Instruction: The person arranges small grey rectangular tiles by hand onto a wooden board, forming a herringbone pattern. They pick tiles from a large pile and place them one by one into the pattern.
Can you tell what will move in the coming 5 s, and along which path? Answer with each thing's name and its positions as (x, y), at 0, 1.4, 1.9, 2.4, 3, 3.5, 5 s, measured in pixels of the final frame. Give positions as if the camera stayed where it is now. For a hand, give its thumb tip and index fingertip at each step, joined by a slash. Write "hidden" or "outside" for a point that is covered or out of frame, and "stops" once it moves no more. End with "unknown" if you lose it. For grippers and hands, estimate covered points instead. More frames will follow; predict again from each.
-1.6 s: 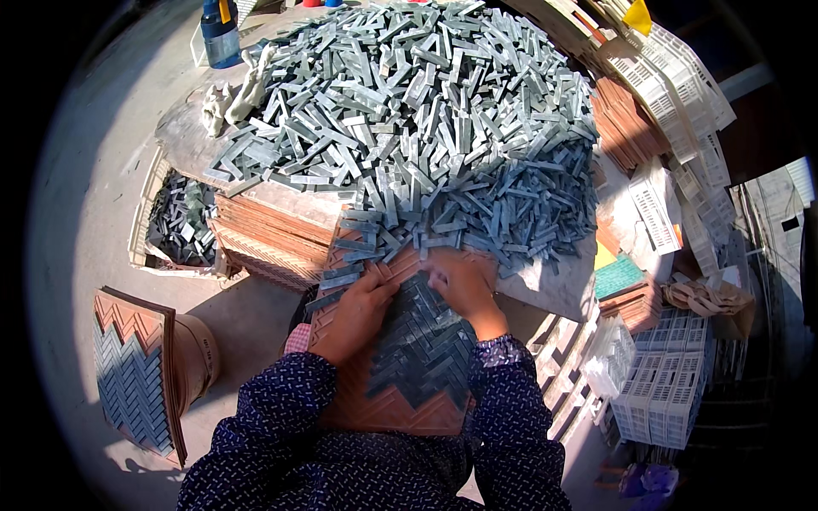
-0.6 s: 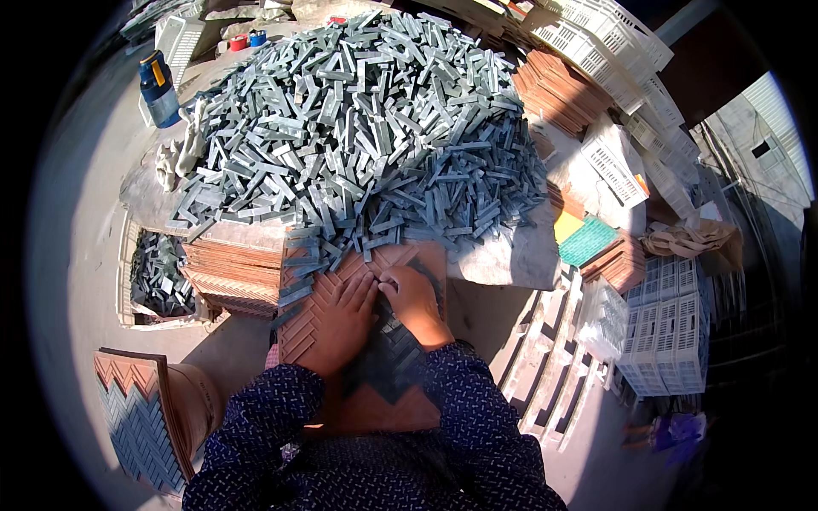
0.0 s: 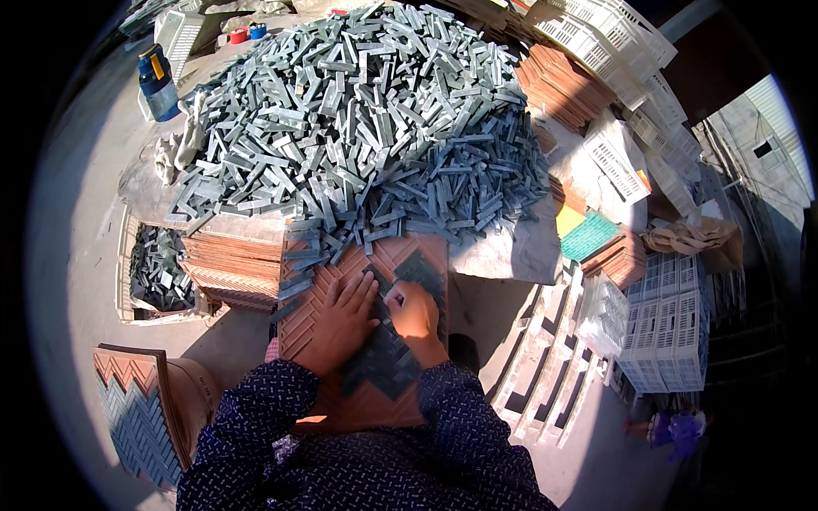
left hand: (376, 324)/(375, 284) (383, 326)/(385, 292) (377, 255)/(378, 247) (363, 258)/(368, 245) (353, 287)/(354, 271) (341, 276)/(342, 270) (284, 314)/(276, 302)
right hand: (389, 298)/(391, 298) (384, 259)/(379, 250) (379, 265)/(384, 257) (378, 266)/(387, 259) (405, 334)/(408, 328) (417, 362)/(420, 353) (420, 370)/(423, 361)

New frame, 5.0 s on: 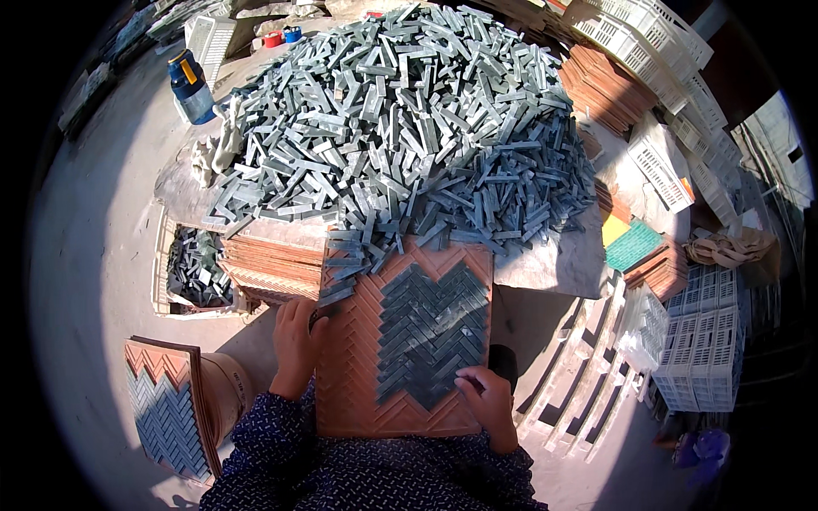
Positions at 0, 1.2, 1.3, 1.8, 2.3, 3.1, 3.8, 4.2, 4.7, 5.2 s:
grey rectangular tile: (313, 318) (409, 378) (413, 377) (417, 377) (435, 378) (449, 393) (458, 392) (455, 393) (450, 391) (436, 382)
grey rectangular tile: hidden hidden hidden (406, 286) (421, 317) (447, 372) (398, 290) (394, 283) stops
left hand: (323, 319)/(315, 307) (386, 295)/(386, 279) (389, 294)/(388, 276) (391, 298)/(392, 286) (412, 371)/(422, 357) (431, 379)/(436, 372) (382, 306)/(378, 295) (379, 296)/(375, 286) (383, 292)/(381, 282) (415, 372)/(417, 372)
right hand: (457, 381)/(460, 372) (424, 371)/(426, 366) (426, 372)/(428, 367) (427, 373)/(429, 366) (428, 376)/(427, 361) (465, 356)/(464, 360) (472, 360)/(472, 355) (468, 362)/(468, 358) (464, 366)/(466, 360) (452, 368)/(456, 360)

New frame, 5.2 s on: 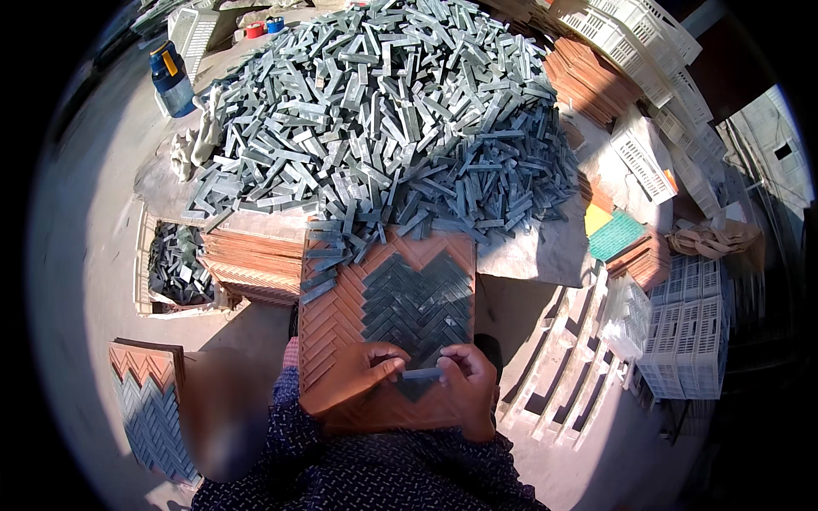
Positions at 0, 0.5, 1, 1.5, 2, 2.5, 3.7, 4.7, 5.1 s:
grey rectangular tile: (422, 374) (419, 364) (365, 263) (378, 257) hidden hidden hidden hidden hidden
grey rectangular tile: (317, 293) (317, 293) (317, 293) (317, 293) (317, 293) (317, 294) (329, 345) (329, 344) (321, 352)
left hand: (401, 364)/(402, 365) (399, 374)/(402, 358) (360, 277)/(354, 269) (366, 271)/(363, 266) (310, 280)/(307, 273) (316, 314)/(313, 301) (328, 356)/(325, 342) (329, 355)/(326, 344) (320, 362)/(316, 351)
right hand: (438, 360)/(442, 351) (439, 360)/(443, 347) (444, 358)/(446, 348) (445, 357)/(447, 349) (385, 314)/(385, 307) (335, 265)/(328, 242) (380, 314)/(382, 268) (385, 322)/(381, 298) (430, 326)/(432, 315)

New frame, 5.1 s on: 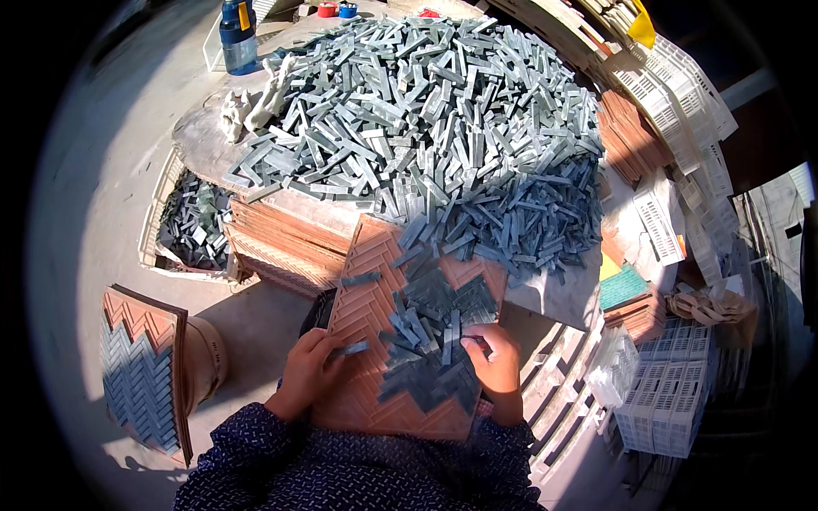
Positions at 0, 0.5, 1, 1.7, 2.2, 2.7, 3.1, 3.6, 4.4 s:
grey rectangular tile: (354, 349) (341, 374) (340, 385) (341, 384) (343, 376) stops
grey rectangular tile: hidden (394, 385) (368, 388) (365, 385) (363, 383) (367, 387) stops
grey rectangular tile: hidden hidden hidden hidden hidden hidden hidden (418, 374) (368, 364)
left hand: (341, 357)/(340, 345) (328, 383)/(328, 370) (330, 398)/(326, 384) (330, 399)/(327, 385) (331, 393)/(329, 379) (332, 393)/(332, 377) (327, 390)/(329, 375) (325, 389)/(333, 374) (357, 289)/(361, 272)
right hand: (458, 342)/(462, 332) (407, 378)/(413, 366) (372, 402)/(378, 389) (368, 397)/(376, 390) (366, 397)/(374, 389) (360, 387)/(355, 371) (369, 372)/(366, 354) (414, 374)/(415, 361) (366, 368)/(371, 350)

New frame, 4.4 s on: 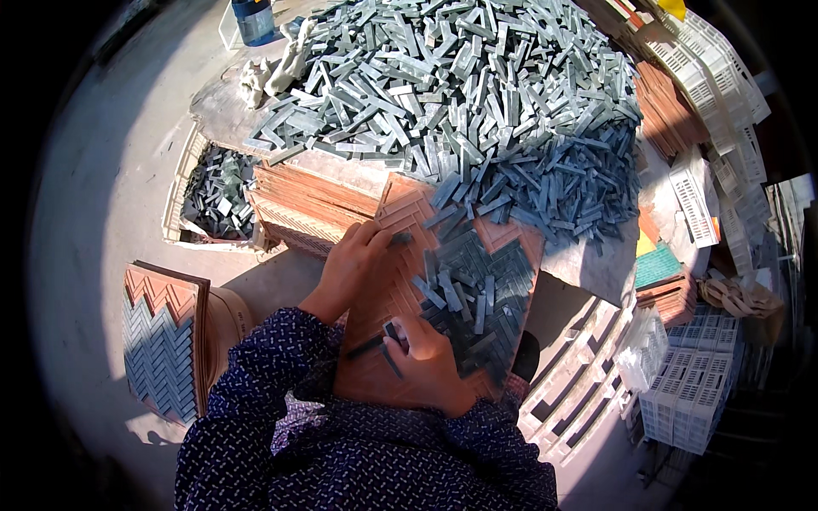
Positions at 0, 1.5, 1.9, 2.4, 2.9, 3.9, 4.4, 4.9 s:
grey rectangular tile: (394, 240) (378, 335) hidden hidden hidden hidden hidden hidden
grey rectangular tile: (395, 333) (399, 352) (399, 352) (399, 352) hidden hidden hidden hidden
grey rectangular tile: hidden (462, 302) (457, 313) (401, 329) (402, 333) (393, 334) hidden hidden
grey rectangular tile: hidden (428, 294) (428, 294) (428, 294) (432, 297) (372, 321) (375, 321) hidden
grey rectangular tile: hidden (432, 268) (432, 268) (432, 268) (432, 268) (410, 268) (404, 329) (397, 323)
left hand: (385, 254)/(390, 236) (373, 338)/(384, 321) (374, 334)/(385, 321) (366, 315)/(370, 302) (411, 301)/(420, 281) (359, 328)/(361, 321) (363, 331)/(366, 318) (368, 330)/(374, 315)
right hand: (392, 337)/(399, 318) (459, 329)/(467, 315) (447, 310)/(458, 295) (411, 340)/(411, 324) (401, 344)/(401, 326) (408, 286)/(421, 266) (404, 336)/(409, 323) (461, 315)/(464, 307)

